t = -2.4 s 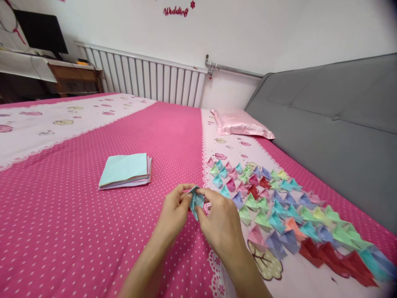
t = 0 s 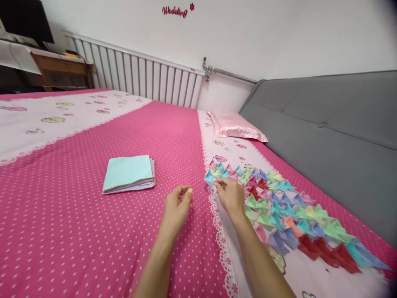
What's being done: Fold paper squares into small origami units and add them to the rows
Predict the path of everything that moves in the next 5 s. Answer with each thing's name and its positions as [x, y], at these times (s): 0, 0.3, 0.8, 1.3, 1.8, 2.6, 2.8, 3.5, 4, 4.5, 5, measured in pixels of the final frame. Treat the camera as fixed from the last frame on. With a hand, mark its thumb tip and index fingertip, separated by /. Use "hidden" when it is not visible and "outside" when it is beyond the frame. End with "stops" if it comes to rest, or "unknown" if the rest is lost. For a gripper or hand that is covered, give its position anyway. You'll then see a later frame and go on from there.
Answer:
small light blue origami unit: [210, 178] [208, 164] [204, 164] stops
left hand: [194, 188]/[192, 188] [191, 189]/[190, 188] [191, 190]/[191, 189] [191, 191]/[191, 190] [190, 191]/[190, 190] [189, 191]/[190, 190] [189, 191]/[190, 190] [183, 184]/[184, 185] stops
right hand: [217, 183]/[214, 182] [213, 166]/[212, 166] [210, 165]/[208, 165] [207, 164]/[209, 163] [210, 167]/[208, 163] [205, 165]/[206, 163] [194, 160]/[193, 158] [138, 186]/[137, 171] [141, 182]/[140, 172] [145, 185]/[142, 175] [143, 186]/[143, 177]

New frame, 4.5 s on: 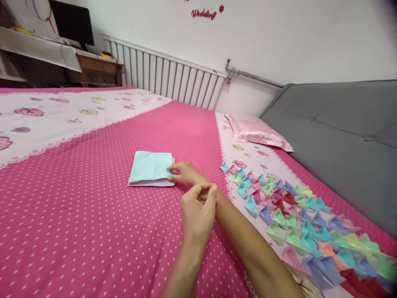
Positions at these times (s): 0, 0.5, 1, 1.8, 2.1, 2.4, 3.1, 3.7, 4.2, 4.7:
light blue paper square: [151, 166] [151, 166] [151, 166] [177, 179] [207, 297] outside outside outside outside hidden
left hand: [217, 186]/[217, 189] [218, 186]/[217, 188] [218, 186]/[217, 189] [214, 185]/[213, 183] [215, 198]/[208, 185] outside/[212, 273] outside outside/[171, 286] unknown
right hand: [169, 180]/[165, 170] [167, 181]/[166, 172] [168, 177]/[165, 172] [210, 195]/[205, 193] outside outside outside/[210, 284] outside outside outside

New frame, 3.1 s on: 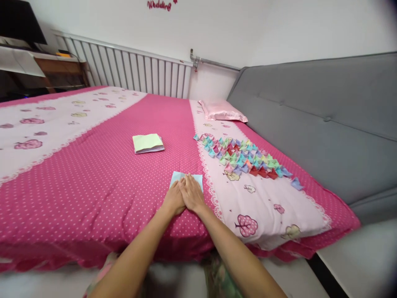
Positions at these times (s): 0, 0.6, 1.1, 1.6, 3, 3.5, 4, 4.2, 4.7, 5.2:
light blue paper square: [187, 182] [188, 187] [192, 191] [193, 199] [194, 198] [194, 188] [196, 189] [196, 189] [197, 197] [193, 194]
left hand: [190, 197]/[193, 183] [173, 189]/[168, 178] [179, 200]/[178, 190] [180, 194]/[179, 190] [178, 195]/[174, 195] [170, 190]/[169, 188] [178, 193]/[174, 187] [180, 193]/[175, 187] [189, 195]/[186, 183] [191, 196]/[190, 183]
right hand: [180, 183]/[184, 175] [200, 191]/[208, 178] [206, 194]/[208, 181] [209, 188]/[212, 177] [205, 181]/[204, 174] [212, 191]/[213, 188] [211, 194]/[214, 196] [211, 195]/[213, 190] [217, 188]/[221, 182] [187, 193]/[188, 182]

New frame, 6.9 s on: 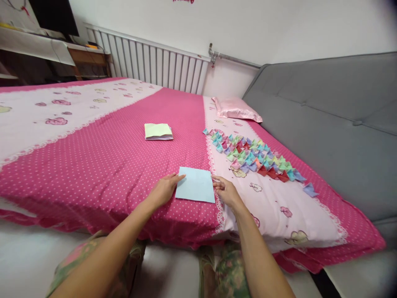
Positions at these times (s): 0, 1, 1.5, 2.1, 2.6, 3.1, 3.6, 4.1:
light blue paper square: [195, 184] [195, 176] [196, 173] [194, 172] [194, 175] [193, 173] [190, 174] [194, 176]
left hand: [177, 183]/[185, 176] [180, 183]/[185, 182] [186, 180]/[186, 179] [184, 178]/[184, 180] [181, 180]/[179, 181] [186, 178]/[177, 174] [181, 179]/[173, 172] [187, 178]/[185, 173]
right hand: [218, 192]/[211, 177] [208, 183]/[207, 178] [207, 179]/[207, 182] [206, 178]/[209, 184] [206, 179]/[211, 185] [202, 182]/[209, 183] [199, 183]/[207, 176] [199, 181]/[201, 175]

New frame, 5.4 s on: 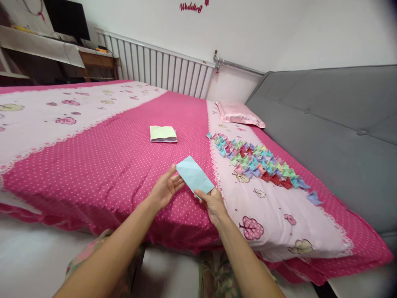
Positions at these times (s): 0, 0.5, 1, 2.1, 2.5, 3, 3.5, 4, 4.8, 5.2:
light blue paper square: [194, 175] [184, 181] [192, 195] [198, 180] [196, 180] [201, 193] [201, 196] [202, 196] [198, 191] [197, 191]
left hand: [178, 166]/[185, 168] [181, 177]/[182, 175] [191, 187]/[193, 187] [197, 186]/[200, 186] [198, 185]/[200, 186] [201, 198]/[203, 201] [198, 190]/[195, 197] [198, 189]/[196, 198] [195, 185]/[194, 193] [203, 196]/[199, 200]
right hand: [195, 190]/[197, 184] [200, 203]/[203, 172] [199, 198]/[193, 192] [198, 186]/[194, 186] [200, 186]/[205, 190] [199, 190]/[203, 185] [201, 185]/[202, 182] [207, 180]/[202, 181] [203, 182]/[202, 188] [203, 181]/[203, 187]

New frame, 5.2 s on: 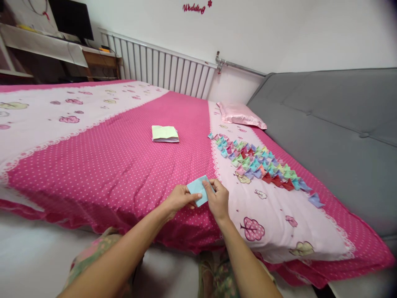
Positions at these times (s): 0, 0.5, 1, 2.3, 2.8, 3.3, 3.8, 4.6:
light blue paper square: [199, 190] [202, 190] [202, 191] [200, 181] [194, 179] [191, 176] stops
left hand: [205, 196]/[201, 200] [205, 203]/[204, 199] [199, 185]/[199, 194] [190, 180]/[194, 178] [193, 181]/[194, 176] [185, 176]/[188, 174] [191, 181]/[194, 179] [198, 186]/[199, 182]
right hand: [205, 181]/[205, 187] [208, 180]/[208, 186] [207, 181]/[206, 186] [205, 187]/[207, 169] [210, 193]/[198, 188] [207, 190]/[199, 183] [199, 189]/[197, 184] [203, 184]/[208, 187]

